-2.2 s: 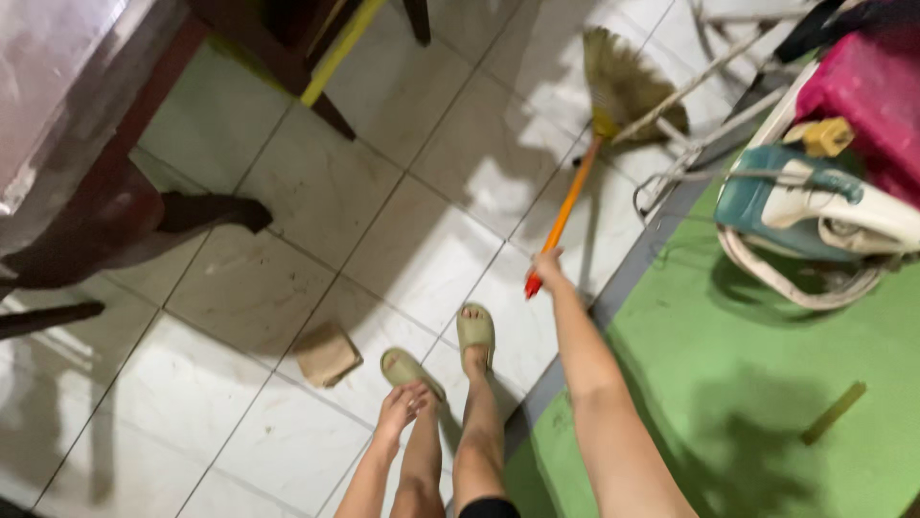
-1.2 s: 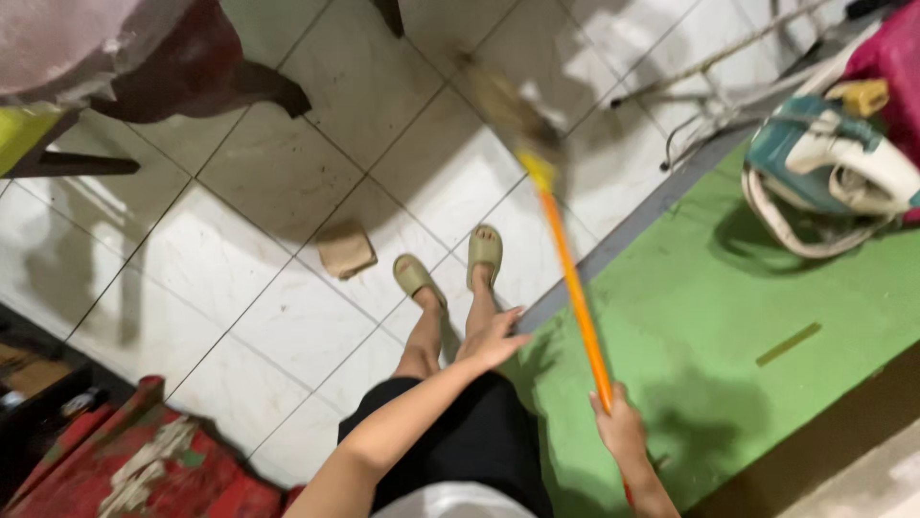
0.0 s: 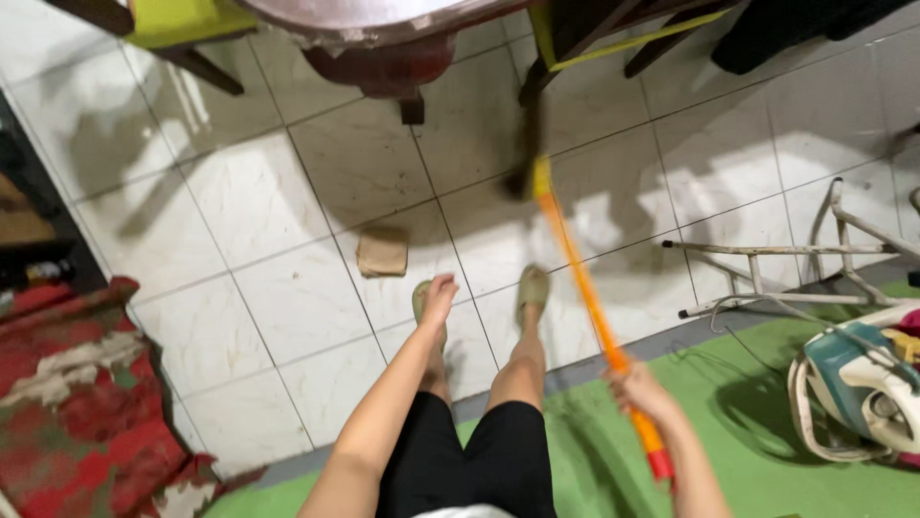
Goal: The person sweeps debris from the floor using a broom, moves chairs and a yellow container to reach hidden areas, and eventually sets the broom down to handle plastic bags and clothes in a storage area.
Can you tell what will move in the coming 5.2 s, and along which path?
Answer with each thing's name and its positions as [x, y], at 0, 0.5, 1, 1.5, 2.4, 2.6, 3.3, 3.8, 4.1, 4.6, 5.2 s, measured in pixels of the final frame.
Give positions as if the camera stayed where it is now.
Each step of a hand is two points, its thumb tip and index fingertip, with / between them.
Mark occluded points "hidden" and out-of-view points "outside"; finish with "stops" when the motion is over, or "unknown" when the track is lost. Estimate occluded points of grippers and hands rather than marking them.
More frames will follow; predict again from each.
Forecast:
broom with orange handle: [568, 252] [650, 90] [600, 69] [551, 216] [500, 85] [475, 95] [349, 218] [454, 213] [409, 277] [178, 208] [206, 240]
folded brown paper bag: [382, 252] [382, 252] [382, 252] [382, 252] [382, 252] [382, 252] [382, 252] [382, 252] [382, 252] [302, 265] [294, 260]
left hand: [456, 283]/[455, 271] [523, 249]/[532, 242] [547, 262]/[531, 248] [537, 285]/[512, 269] [447, 296]/[444, 286] [425, 311]/[428, 306] [430, 315]/[407, 308] [369, 357]/[367, 342] [349, 376]/[346, 364] [274, 311]/[295, 304] [251, 228]/[255, 237]
right hand: [605, 374]/[602, 365] [664, 168]/[671, 169] [636, 132]/[635, 114] [603, 298]/[606, 282] [528, 124]/[534, 126] [476, 120]/[483, 109] [388, 284]/[386, 272] [584, 308]/[582, 299] [435, 296]/[444, 308] [212, 261]/[222, 259] unknown

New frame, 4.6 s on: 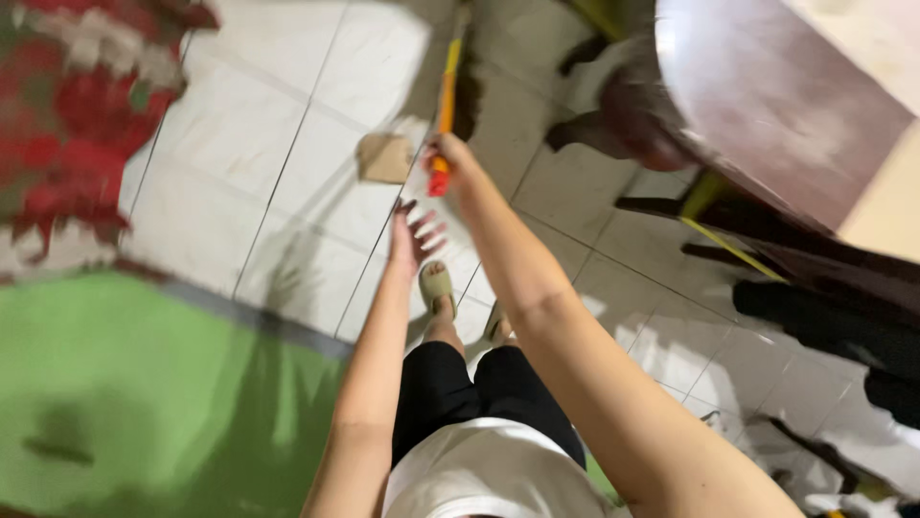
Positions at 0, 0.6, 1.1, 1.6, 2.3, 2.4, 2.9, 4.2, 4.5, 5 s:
broom with orange handle: [450, 86] [477, 145] [485, 111] [475, 138] [416, 305] [442, 343] [594, 428] [303, 84] outside [178, 241]
left hand: [423, 211]/[436, 218] [510, 168]/[505, 175] [508, 159]/[502, 156] [492, 163]/[492, 165] [519, 301]/[503, 295] [530, 325]/[516, 316] [582, 399]/[577, 408] [374, 216]/[369, 225] [355, 126]/[360, 119] [244, 217]/[258, 213]
right hand: [425, 139]/[434, 146] outside/[864, 299] unknown

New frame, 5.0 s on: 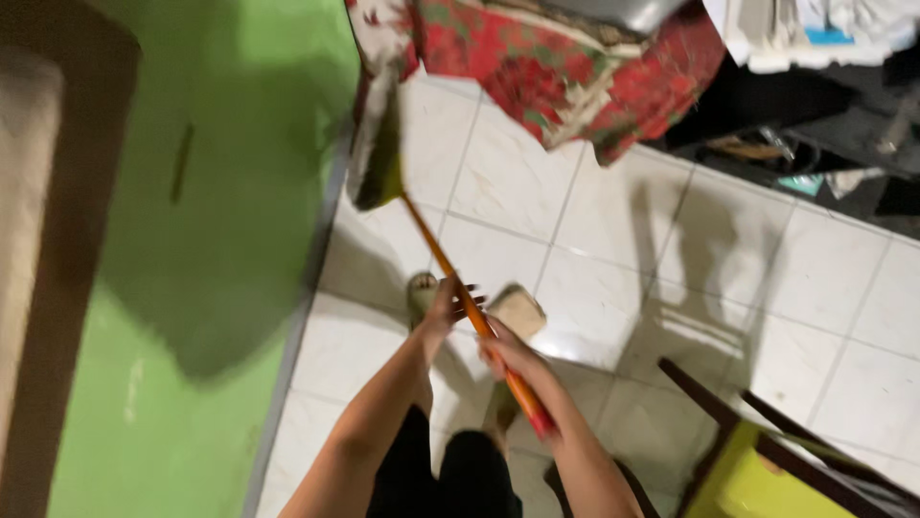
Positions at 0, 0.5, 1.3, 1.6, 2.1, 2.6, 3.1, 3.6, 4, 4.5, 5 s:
broom with orange handle: [428, 242] [472, 157] [467, 192] [610, 238] [699, 330] [621, 428] [753, 384] outside [584, 503] [780, 369] outside
folded brown paper bag: [517, 312] [517, 312] [517, 312] [517, 312] [517, 312] [538, 315] [731, 290] [760, 287] [781, 285] stops
left hand: [454, 275]/[456, 274] [413, 277]/[398, 270] [449, 313]/[444, 302] [454, 311]/[441, 300] [511, 335]/[500, 317] [514, 373]/[497, 359] [564, 376]/[555, 364] [685, 371]/[675, 365] [682, 307]/[671, 304] [685, 298]/[677, 286] outside
right hand: [482, 338]/[485, 314] [516, 212]/[508, 216] [482, 252]/[481, 234] [623, 300]/[615, 292] [657, 420]/[652, 419] [649, 497]/[638, 472] [707, 460]/[702, 460] outside [566, 475]/[566, 476] [714, 362]/[706, 363] outside

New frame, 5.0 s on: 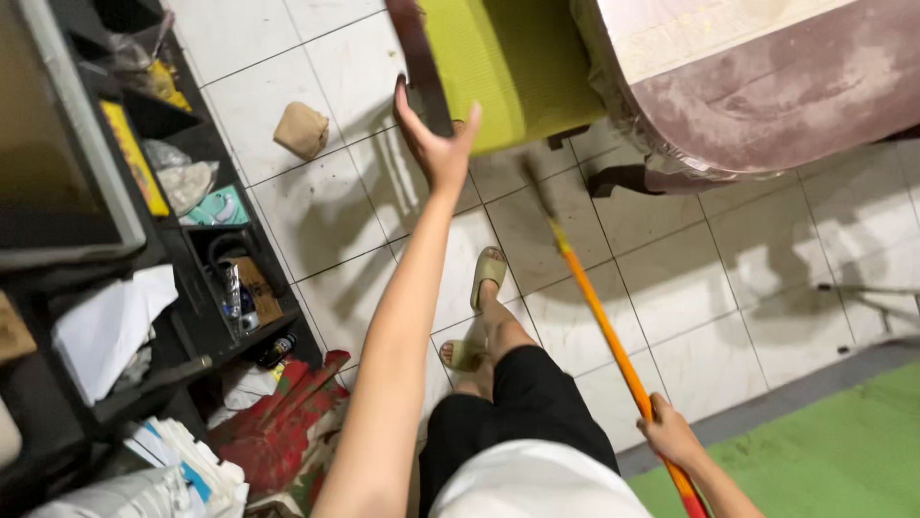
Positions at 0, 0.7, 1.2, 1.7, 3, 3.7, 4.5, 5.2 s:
broom with orange handle: [586, 288] [544, 161] [575, 151] [589, 125] [565, 104] [475, 205] [324, 193] [485, 257]
wooden chair with lime green seat: [496, 72] outside outside stops
left hand: [476, 110]/[402, 82] outside outside [436, 105]/[432, 53] [433, 107]/[435, 53] [397, 241]/[389, 213] [284, 248]/[272, 223] [311, 258]/[315, 250]
right hand: [635, 417]/[643, 399] [534, 255]/[539, 250] [540, 228]/[543, 234] [565, 179]/[574, 185] [577, 198]/[591, 177] [529, 332]/[542, 316] [330, 262]/[330, 267] [462, 322]/[466, 333]

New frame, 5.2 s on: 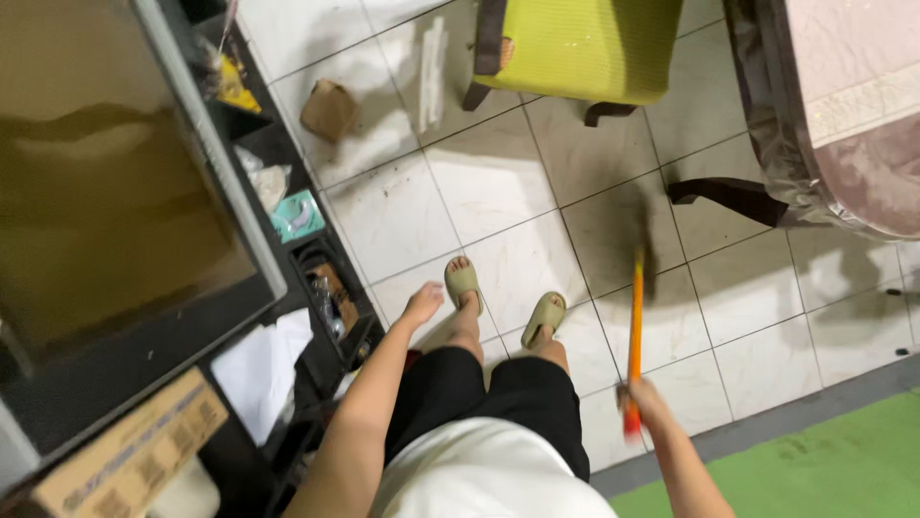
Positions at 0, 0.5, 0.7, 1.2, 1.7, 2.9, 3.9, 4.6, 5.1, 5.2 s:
broom with orange handle: [637, 302] [418, 190] [394, 142] [415, 25] outside outside outside outside outside outside
wooden chair with lime green seat: [568, 46] [568, 46] [568, 46] [568, 46] outside [603, 40] [611, 57] [759, 21] stops
left hand: [445, 295]/[444, 284] [406, 291]/[402, 271] [427, 246]/[390, 200] [429, 13]/outside outside outside outside outside outside outside
right hand: [615, 368]/[622, 379] [425, 247]/[434, 250] [429, 225]/[436, 230] [571, 131]/[559, 145] outside [725, 138]/[685, 122] [657, 60]/[646, 111] outside outside outside

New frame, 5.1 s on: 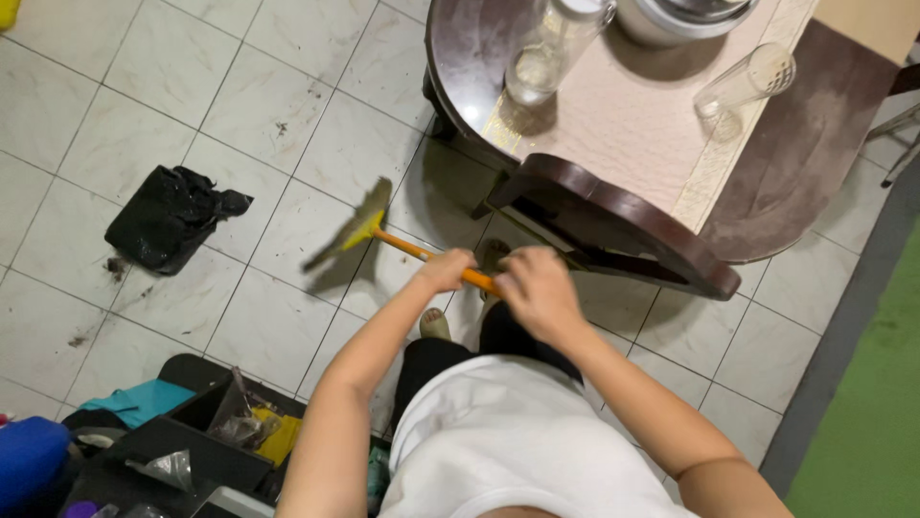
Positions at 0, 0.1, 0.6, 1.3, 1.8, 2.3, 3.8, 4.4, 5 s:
broom with orange handle: [402, 246] [387, 254] [435, 273] [515, 277] [455, 314] [472, 244] [256, 233] [327, 298] [373, 360]
left hand: [460, 282]/[472, 269] [451, 299]/[463, 295] [429, 320]/[443, 287] [442, 378]/[428, 349] [444, 404]/[426, 379] [448, 388]/[427, 365] [323, 355]/[313, 353] [413, 373]/[416, 371] [445, 389]/[436, 388]
right hand: [509, 284]/[512, 264] [496, 339]/[504, 306] [503, 369]/[511, 377] [506, 317]/[507, 328] [465, 362]/[467, 366] [501, 331]/[505, 329] [360, 263]/[367, 267] [336, 304]/[334, 305] [457, 266]/[437, 271]

